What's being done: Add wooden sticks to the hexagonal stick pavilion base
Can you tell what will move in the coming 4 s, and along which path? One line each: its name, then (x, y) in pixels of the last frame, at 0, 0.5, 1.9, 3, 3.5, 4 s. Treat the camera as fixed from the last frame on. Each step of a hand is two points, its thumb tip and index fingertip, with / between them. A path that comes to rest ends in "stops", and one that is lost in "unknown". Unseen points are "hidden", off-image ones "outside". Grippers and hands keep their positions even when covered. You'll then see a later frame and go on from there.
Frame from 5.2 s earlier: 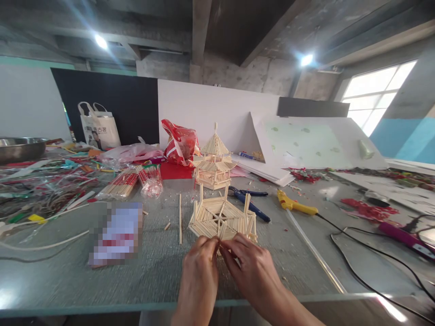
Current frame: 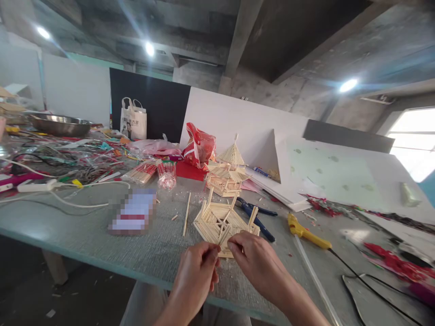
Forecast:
left hand: (220, 251)/(224, 256) (219, 249)/(223, 253) (221, 250)/(225, 254) (218, 246)/(223, 244) stops

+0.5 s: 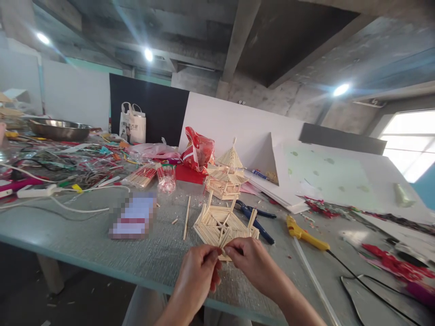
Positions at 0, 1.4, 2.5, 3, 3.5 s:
left hand: (219, 251)/(223, 255) (221, 252)/(225, 257) (218, 248)/(223, 247) stops

